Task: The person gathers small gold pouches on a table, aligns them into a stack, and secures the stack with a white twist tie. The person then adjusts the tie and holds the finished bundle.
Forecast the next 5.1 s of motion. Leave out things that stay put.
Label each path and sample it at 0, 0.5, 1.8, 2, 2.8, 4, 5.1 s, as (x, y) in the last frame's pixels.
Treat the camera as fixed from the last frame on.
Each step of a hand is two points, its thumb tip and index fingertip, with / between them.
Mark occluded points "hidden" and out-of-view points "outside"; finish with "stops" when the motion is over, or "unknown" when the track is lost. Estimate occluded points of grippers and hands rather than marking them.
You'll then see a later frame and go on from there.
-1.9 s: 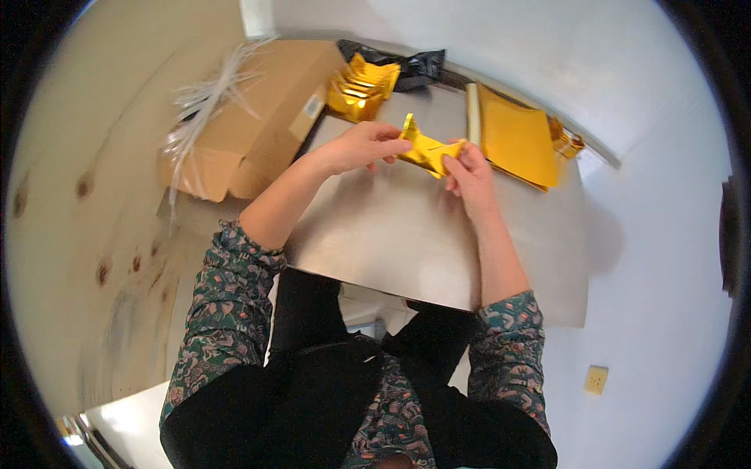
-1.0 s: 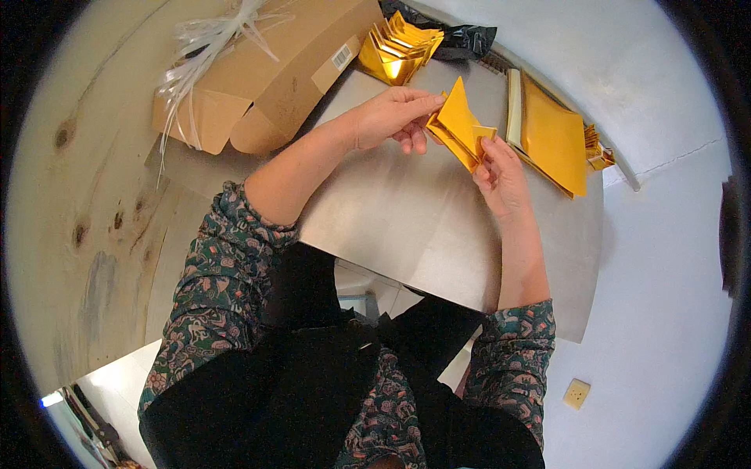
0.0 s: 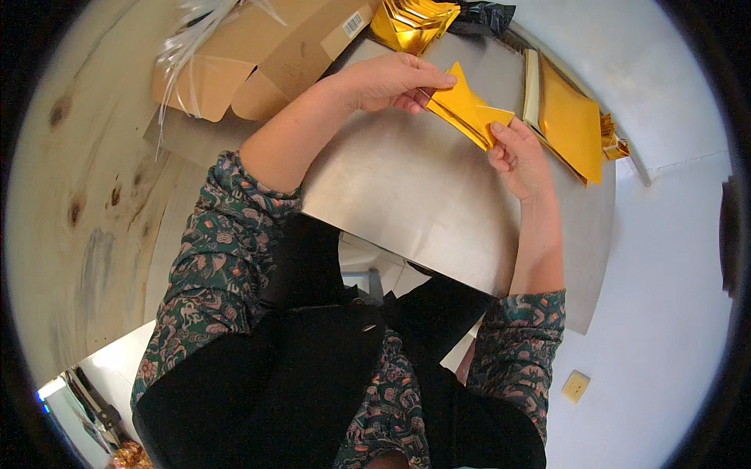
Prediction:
folded gold paper pouch: (468, 110) (468, 111) (424, 62) (413, 59) (387, 57) (383, 57) (381, 54)
left hand: (455, 79)/(445, 95) (453, 85)/(443, 97) (392, 59)/(375, 37) (394, 59)/(373, 35) (375, 54)/(350, 36) (368, 55)/(354, 48) (368, 51)/(345, 36)
right hand: (494, 122)/(492, 120) (499, 118)/(496, 123) (434, 71)/(441, 72) (423, 69)/(432, 68) (398, 68)/(406, 53) (395, 65)/(417, 41) (390, 63)/(409, 40)

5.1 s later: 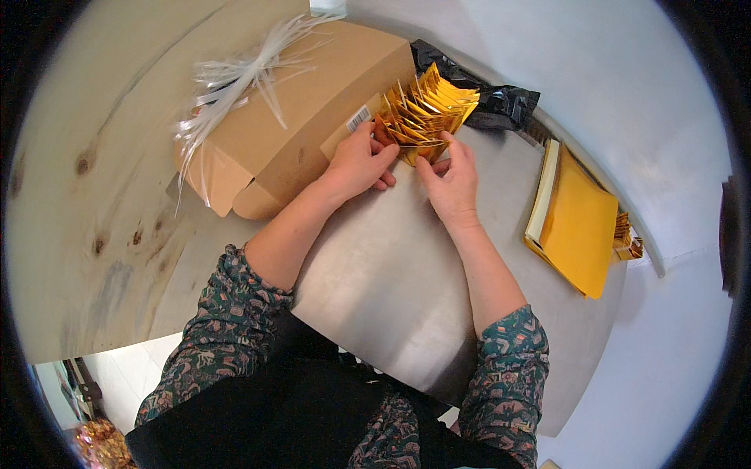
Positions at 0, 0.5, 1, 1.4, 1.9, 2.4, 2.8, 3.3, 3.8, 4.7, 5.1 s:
folded gold paper pouch: (412, 149) (411, 149) (408, 150) (409, 152) (408, 151) (404, 149) (405, 147) (396, 128) (415, 118) (438, 118) hidden
row of nested gold pouches: (428, 108) (428, 108) (428, 108) (428, 108) (428, 108) (428, 108) (428, 108) (428, 108) (428, 108) (441, 88) (445, 91)
left hand: (398, 148)/(379, 125) (398, 147)/(380, 124) (397, 149)/(386, 134) (397, 149)/(386, 138) (394, 149)/(377, 129) (393, 150)/(372, 126) (393, 143)/(371, 121) (387, 132)/(377, 116) (406, 118)/(405, 98) (425, 127)/(421, 103) (427, 127)/(423, 106)
right hand: (420, 160)/(441, 132) (421, 160)/(437, 138) (418, 161)/(427, 143) (420, 162)/(426, 146) (418, 160)/(433, 140) (415, 161)/(430, 142) (415, 157)/(434, 137) (416, 143)/(441, 130) (425, 130)/(455, 117) (441, 114)/(453, 116) (437, 127)/(462, 114)

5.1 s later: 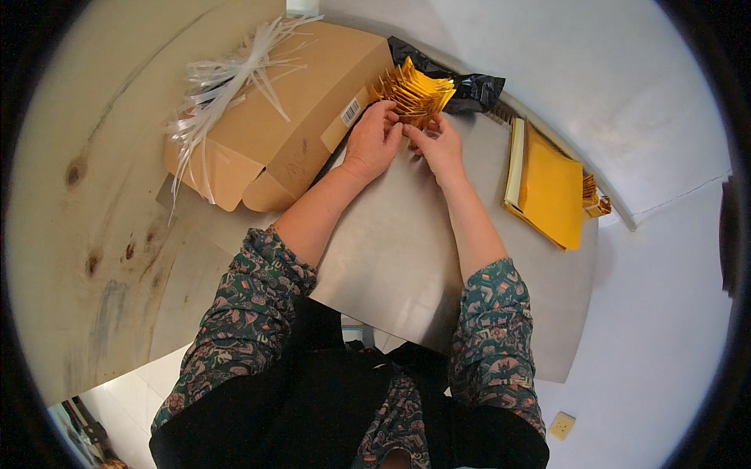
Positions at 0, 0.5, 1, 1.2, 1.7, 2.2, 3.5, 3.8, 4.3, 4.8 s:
bundle of gold pouches: (595, 197) (595, 197) (595, 197) (594, 199) (630, 235) (432, 319) (416, 284) (415, 285) (413, 281) (417, 279)
white twist tie: (603, 207) (603, 207) (603, 207) (613, 218) (635, 248) (451, 298) (441, 285) (441, 266) (450, 285) (449, 286)
left hand: (397, 126)/(393, 107) (386, 126)/(382, 116) (384, 129)/(383, 112) (379, 128)/(376, 117) (378, 152)/(376, 138) (421, 252)/(453, 288) (407, 268)/(432, 261) (397, 270)/(428, 261) (400, 278)/(427, 247) (404, 276)/(428, 251)
right hand: (405, 126)/(426, 113) (462, 194)/(472, 169) (600, 220)/(610, 219) (597, 204)/(599, 202) (628, 250)/(628, 247) (495, 295)/(514, 272) (477, 302)/(478, 297) (472, 316)/(480, 298) (457, 299)/(461, 293) (461, 306)/(468, 293)

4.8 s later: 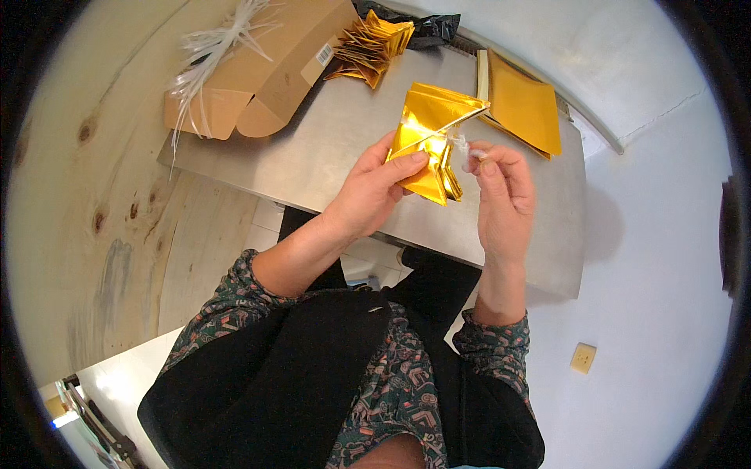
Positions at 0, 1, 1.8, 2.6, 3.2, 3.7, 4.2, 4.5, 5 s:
bundle of gold pouches: (432, 138) (438, 147) (427, 140) (438, 144) (433, 156) (429, 151) (409, 142) (419, 124) (433, 144)
white twist tie: (462, 147) (468, 153) (491, 153) (460, 149) (436, 151) (436, 160) (580, 166) (543, 171) (542, 171)
left hand: (418, 152)/(432, 132) (425, 162)/(438, 142) (415, 158)/(427, 140) (424, 154)/(436, 146) (427, 170)/(432, 157) (419, 170)/(414, 145) (406, 160)/(409, 149) (413, 138)/(421, 127) (437, 180)/(433, 158)
right hand: (479, 165)/(481, 154) (495, 169)/(491, 155) (559, 179)/(553, 176) (484, 169)/(489, 161) (453, 171)/(459, 168) (462, 179)/(465, 172) (612, 184)/(616, 178) (563, 176)/(576, 161) (451, 166)/(460, 146)

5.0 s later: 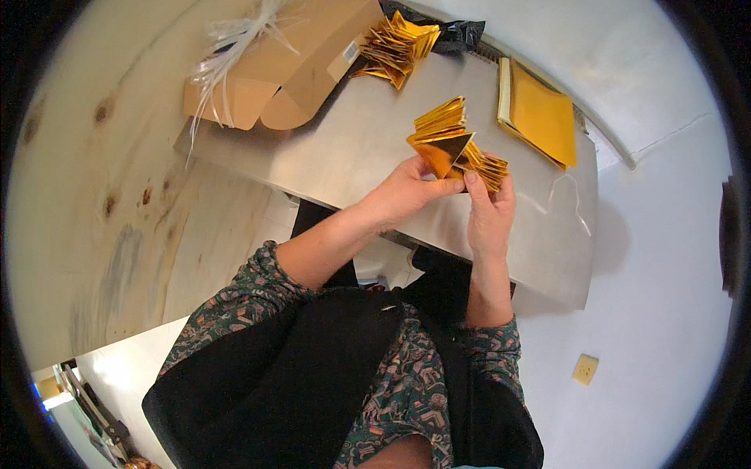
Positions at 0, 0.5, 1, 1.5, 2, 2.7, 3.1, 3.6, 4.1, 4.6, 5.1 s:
bundle of gold pouches: (456, 150) (455, 174) (458, 179) (467, 164) (461, 170) (460, 157) (463, 149) (455, 148) (450, 149) (452, 150) (453, 156)
left hand: (459, 186)/(455, 163) (453, 204)/(435, 132) (428, 179)/(435, 154) (446, 162)/(444, 147) (431, 168)/(429, 157) (438, 159)/(439, 129) (458, 128)/(447, 137) (448, 123)/(445, 139) (435, 134)/(439, 111) (427, 150)/(433, 124) (406, 155)/(429, 106)
right hand: (473, 173)/(482, 154) (459, 192)/(471, 173) (463, 192)/(469, 185) (474, 173)/(474, 169) (462, 176)/(468, 168) (463, 164)/(468, 160) (485, 144)/(476, 158) (479, 133)/(465, 150) (459, 151)/(463, 143) (455, 166)/(464, 150) (451, 183)/(473, 146)

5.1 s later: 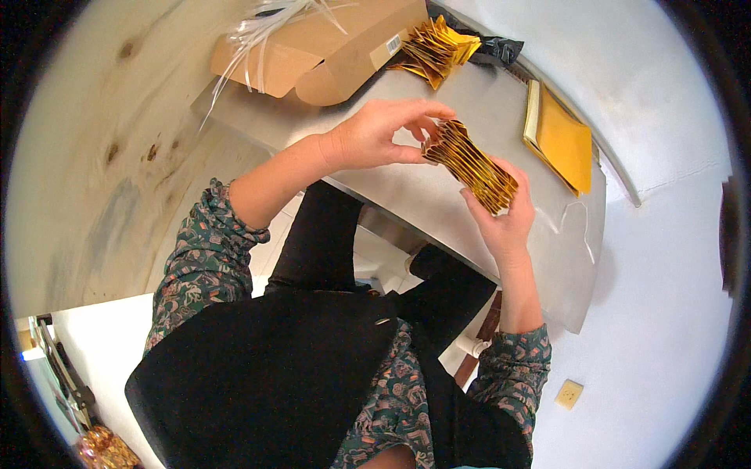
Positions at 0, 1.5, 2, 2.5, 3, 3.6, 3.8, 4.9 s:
bundle of gold pouches: (471, 166) (486, 161) (485, 160) (481, 163) (479, 175) (438, 133) (425, 126) (428, 103)
left hand: (426, 159)/(455, 116) (428, 159)/(458, 97) (428, 156)/(459, 96) (423, 156)/(456, 100) (420, 154)/(453, 107) (406, 136)/(414, 102) (408, 134)/(411, 112) (409, 108)/(409, 84)
right hand: (464, 193)/(490, 160) (468, 195)/(509, 158) (469, 192)/(508, 155) (466, 194)/(506, 156) (471, 200)/(508, 162) (441, 157)/(455, 136) (434, 152)/(442, 128) (459, 88)/(457, 83)

